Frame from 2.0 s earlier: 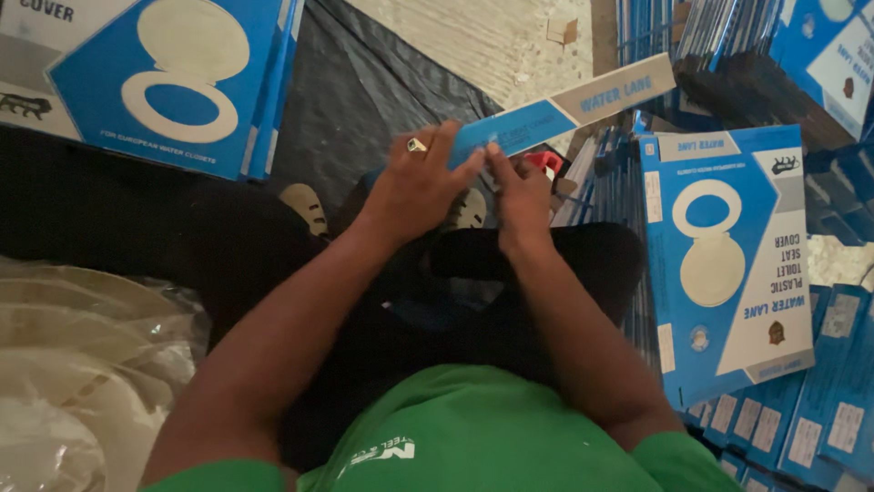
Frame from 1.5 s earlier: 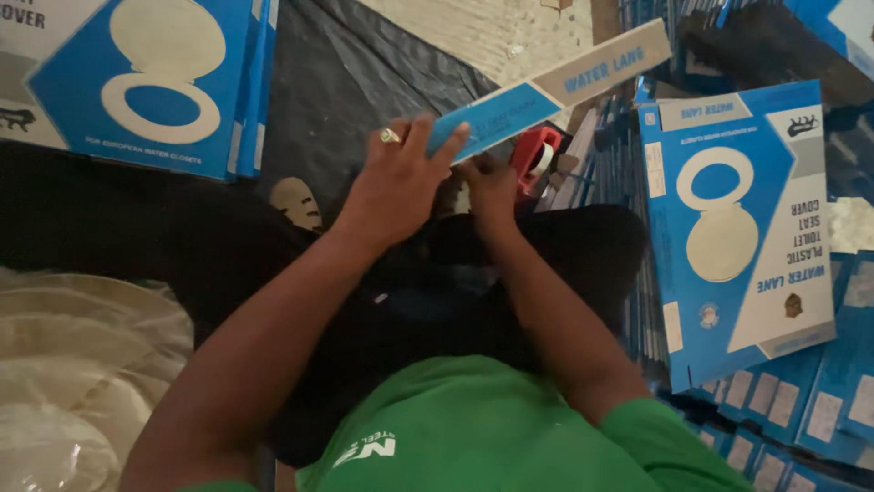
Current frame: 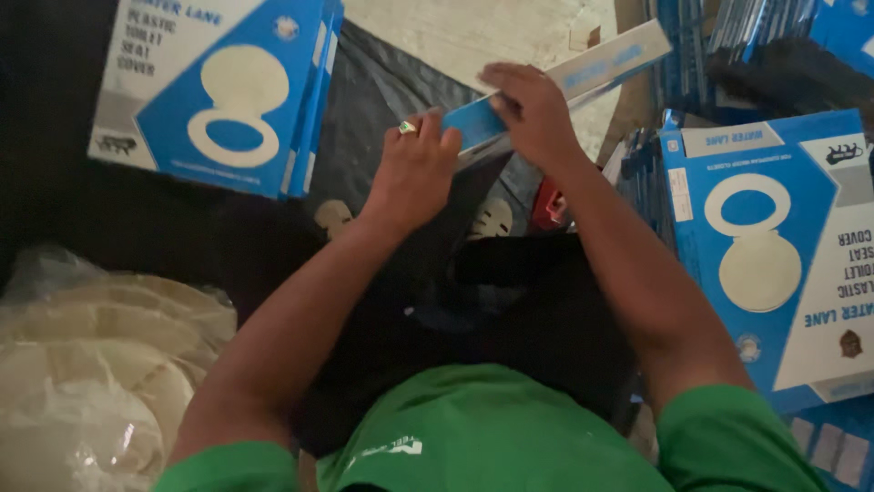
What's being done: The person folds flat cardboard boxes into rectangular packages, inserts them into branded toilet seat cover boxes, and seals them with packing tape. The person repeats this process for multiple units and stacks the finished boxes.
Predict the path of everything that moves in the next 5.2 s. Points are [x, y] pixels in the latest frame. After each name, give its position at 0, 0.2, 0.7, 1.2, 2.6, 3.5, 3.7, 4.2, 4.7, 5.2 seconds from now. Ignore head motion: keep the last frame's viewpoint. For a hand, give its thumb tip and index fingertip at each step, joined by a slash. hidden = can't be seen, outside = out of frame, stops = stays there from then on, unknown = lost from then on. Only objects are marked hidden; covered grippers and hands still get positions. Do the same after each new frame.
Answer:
assembled blue and white toilet seat cover box: [539, 98] [523, 101] [495, 77] outside [68, 45] [54, 70] [99, 101] [83, 73] [78, 32] [217, 70]
left hand: [450, 162]/[449, 136] [463, 139]/[463, 115] [457, 104]/[429, 46] [127, 98]/[128, 90] [102, 148]/[135, 151] [142, 198]/[95, 203] [148, 225]/[125, 214] [152, 196]/[115, 169] [145, 160]/[91, 134] [175, 196]/[138, 178]
right hand: [496, 104]/[488, 76] [525, 124]/[537, 79] [563, 201]/[570, 191] [527, 203]/[535, 193] [521, 229]/[524, 222] [519, 225]/[520, 218] [516, 226]/[519, 218] [514, 227]/[516, 219] stops

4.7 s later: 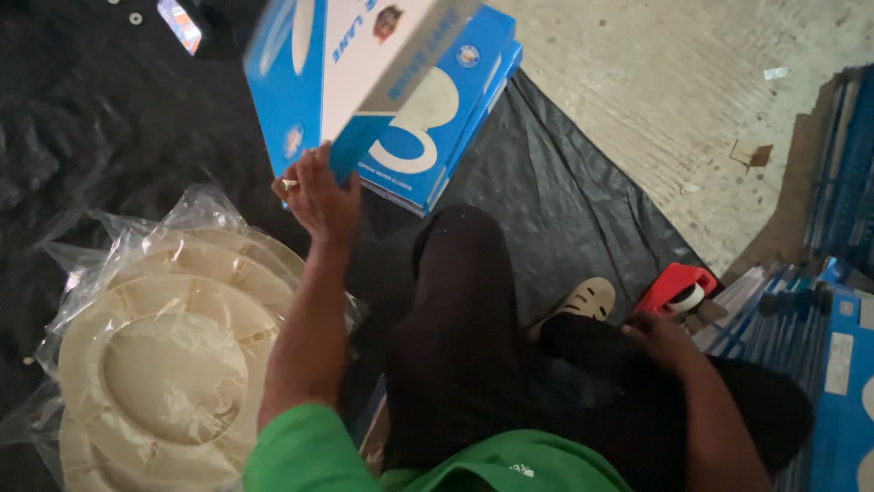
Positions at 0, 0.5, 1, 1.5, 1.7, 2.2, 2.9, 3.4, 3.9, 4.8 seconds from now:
assembled blue and white toilet seat cover box: [348, 68] [415, 104] [409, 94] [369, 78] [424, 104] [448, 61] stops
flat blue and white cardboard box: [847, 396] [847, 396] [847, 396] [847, 396] [847, 396] [847, 396] outside outside outside outside
left hand: [351, 175]/[329, 149] [342, 195]/[323, 173] [379, 185]/[382, 187] [421, 158]/[425, 162] [464, 171]/[457, 174] [502, 194]/[482, 182] [578, 250]/[563, 222] [566, 245]/[558, 210] [548, 246]/[542, 211] [739, 365]/[736, 346]
right hand: [625, 331]/[629, 324] [625, 331]/[629, 320] [627, 330]/[633, 322] [640, 323]/[654, 313] [765, 391]/[798, 389] outside outside [826, 456]/outside [820, 471]/[864, 462] outside

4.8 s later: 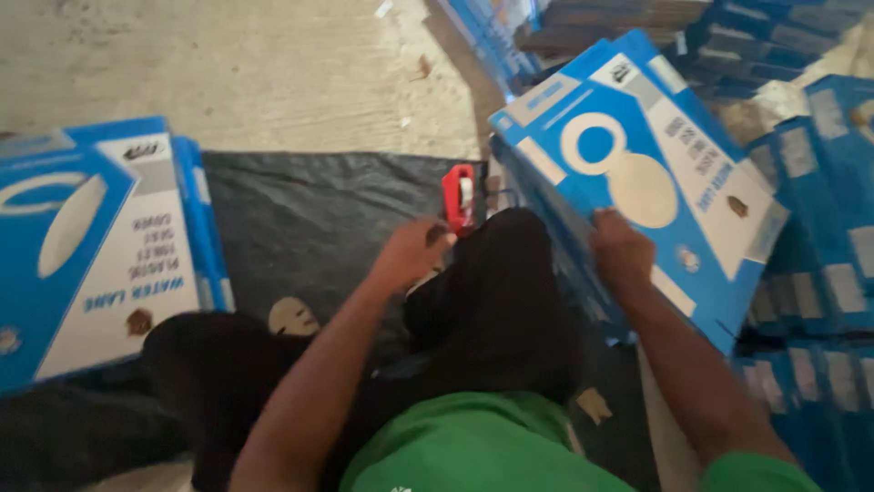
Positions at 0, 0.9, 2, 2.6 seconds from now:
flat blue and white cardboard box: [642, 191] [650, 170] [656, 163] [611, 136]
left hand: [447, 242]/[442, 232] [512, 188]/[505, 181] [564, 152]/[560, 150] [511, 114]/[519, 119]
right hand: [599, 233]/[598, 222] [590, 210]/[600, 198] [608, 198]/[603, 185] [611, 166]/[605, 142]

